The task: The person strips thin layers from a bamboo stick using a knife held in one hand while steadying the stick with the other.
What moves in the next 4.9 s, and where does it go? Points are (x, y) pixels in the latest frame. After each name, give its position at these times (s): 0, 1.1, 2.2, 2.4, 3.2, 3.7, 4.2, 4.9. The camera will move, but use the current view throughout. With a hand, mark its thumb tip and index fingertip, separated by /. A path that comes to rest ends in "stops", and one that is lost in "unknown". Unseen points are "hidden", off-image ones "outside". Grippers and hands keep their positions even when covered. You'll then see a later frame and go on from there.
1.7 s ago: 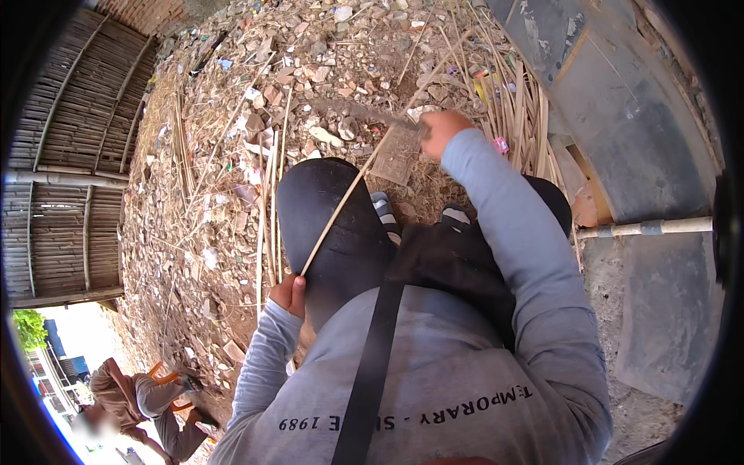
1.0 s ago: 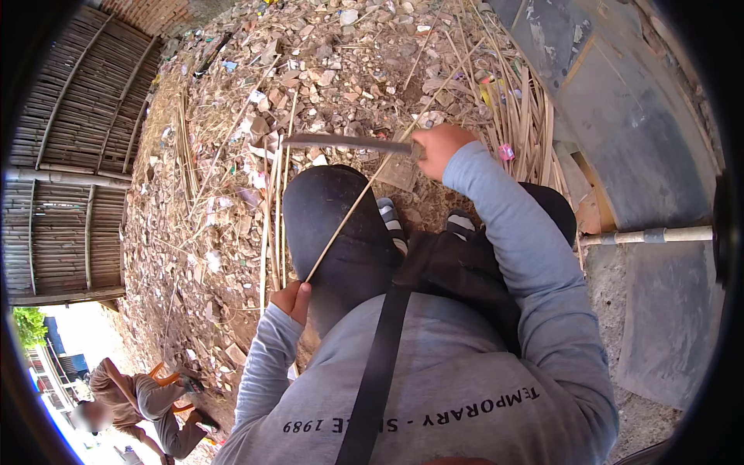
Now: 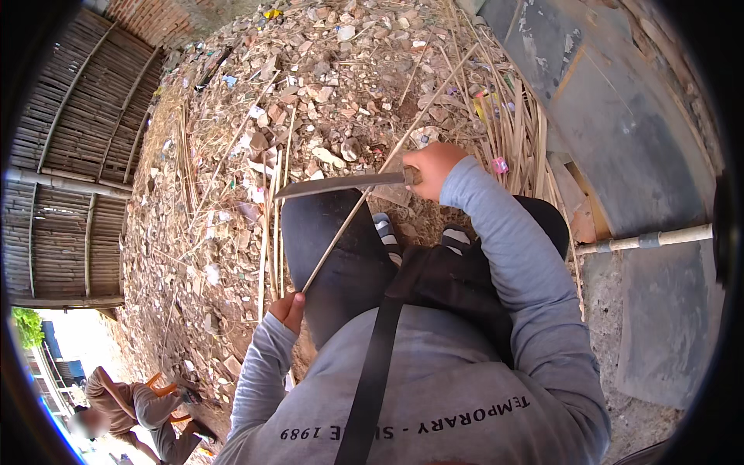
thin bamboo stick: (352, 213) (349, 206) (351, 210) (350, 209) (341, 206) (320, 208) (322, 214) (335, 220)
long knife with wooden handle: (353, 181) (371, 143) (356, 174) (379, 127) (372, 125) (377, 129) (377, 112) (367, 142)
left hand: (300, 293)/(301, 311) (303, 290)/(302, 299) (296, 292)/(299, 312) (295, 293)/(298, 316) (296, 299)/(293, 302) (274, 295)/(280, 309) (272, 304)/(274, 314) (291, 298)/(289, 305)
right hand: (415, 185)/(418, 168) (426, 167)/(425, 156) (423, 175)/(419, 160) (431, 154)/(432, 139) (427, 154)/(430, 135) (433, 152)/(438, 137) (430, 143)/(440, 134) (418, 174)/(422, 160)

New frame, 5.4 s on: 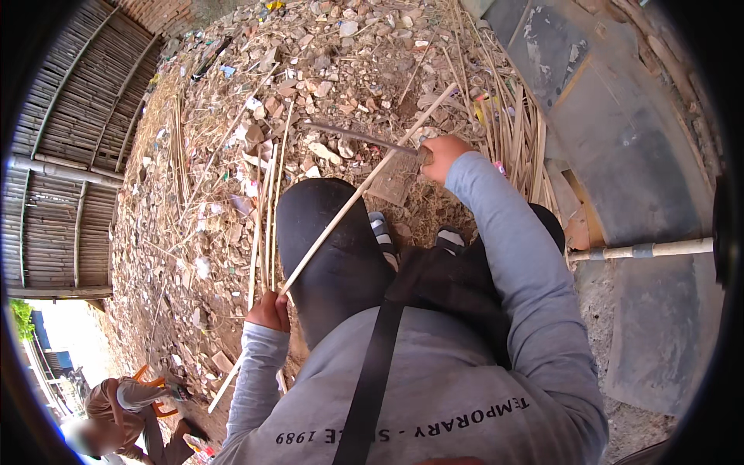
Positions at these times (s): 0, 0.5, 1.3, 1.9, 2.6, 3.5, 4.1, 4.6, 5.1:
thin bamboo stick: (331, 226) (326, 228) (334, 220) (330, 222) (325, 215) (338, 211) (342, 205) (351, 211) (349, 214)
long knife with wooden handle: (372, 139) (360, 160) (387, 125) (362, 165) (377, 126) (362, 151) (361, 170) (362, 162) (367, 138)
left hand: (282, 294)/(277, 305) (278, 292)/(274, 303) (280, 290)/(272, 299) (275, 292)/(267, 303) (281, 287)/(271, 295) (288, 277)/(286, 292) (287, 277)/(288, 293) (302, 286)/(296, 298) (302, 286)/(295, 298)
right hand: (424, 169)/(423, 151) (422, 174)/(424, 157) (435, 165)/(439, 149) (427, 175)/(430, 161) (425, 157)/(435, 146) (411, 179)/(419, 164) (416, 188)/(422, 172) (409, 188)/(411, 172) (421, 170)/(427, 156)

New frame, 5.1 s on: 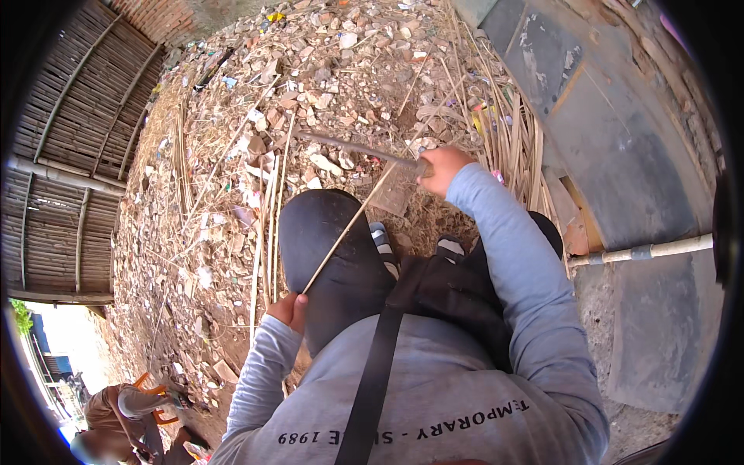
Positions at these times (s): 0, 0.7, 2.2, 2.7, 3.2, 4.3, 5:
long knife with wooden handle: (367, 150) (352, 173) (359, 179) (369, 171) (369, 165) (403, 113) (359, 169)
right hand: (420, 180)/(426, 167) (406, 196)/(405, 178) (422, 183)/(422, 169) (420, 194)/(426, 180) (421, 192)/(418, 179) (434, 159)/(446, 143) (414, 189)/(417, 172)

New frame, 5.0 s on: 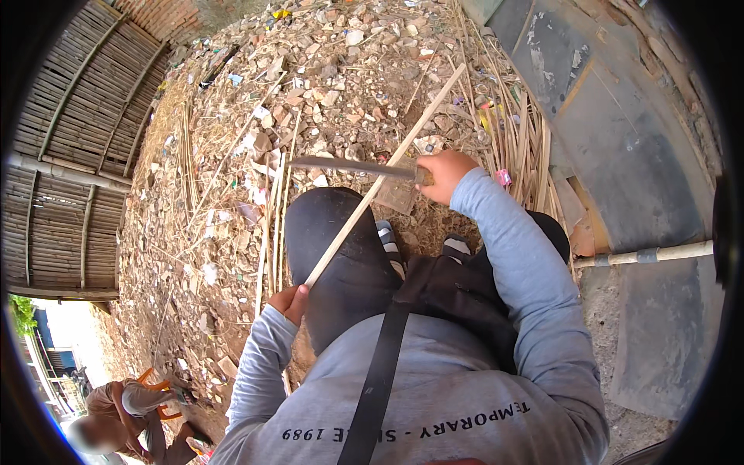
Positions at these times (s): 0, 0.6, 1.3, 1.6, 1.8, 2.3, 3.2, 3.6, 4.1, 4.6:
thin bamboo stick: (357, 213) (356, 217) (358, 218) (357, 222) (357, 214) (343, 219) (353, 221) (353, 226) stops
long knife with wooden handle: (365, 167) (360, 206) (379, 142) (406, 137) (402, 112) (359, 167) (359, 174) (363, 176) stops
left hand: (304, 285)/(305, 307) (313, 291)/(304, 303) (313, 290)/(302, 305) (313, 289)/(302, 303) (311, 291)/(302, 304) (310, 304)/(303, 311) (307, 295)/(300, 306) stops
right hand: (421, 188)/(423, 171) (421, 199)/(421, 182) (424, 179)/(426, 162) (434, 178)/(436, 162) (435, 160)/(441, 142) (419, 191)/(422, 172) (421, 197)/(419, 176) (423, 199)/(422, 180) (425, 199)/(425, 181) (426, 205)/(422, 179)

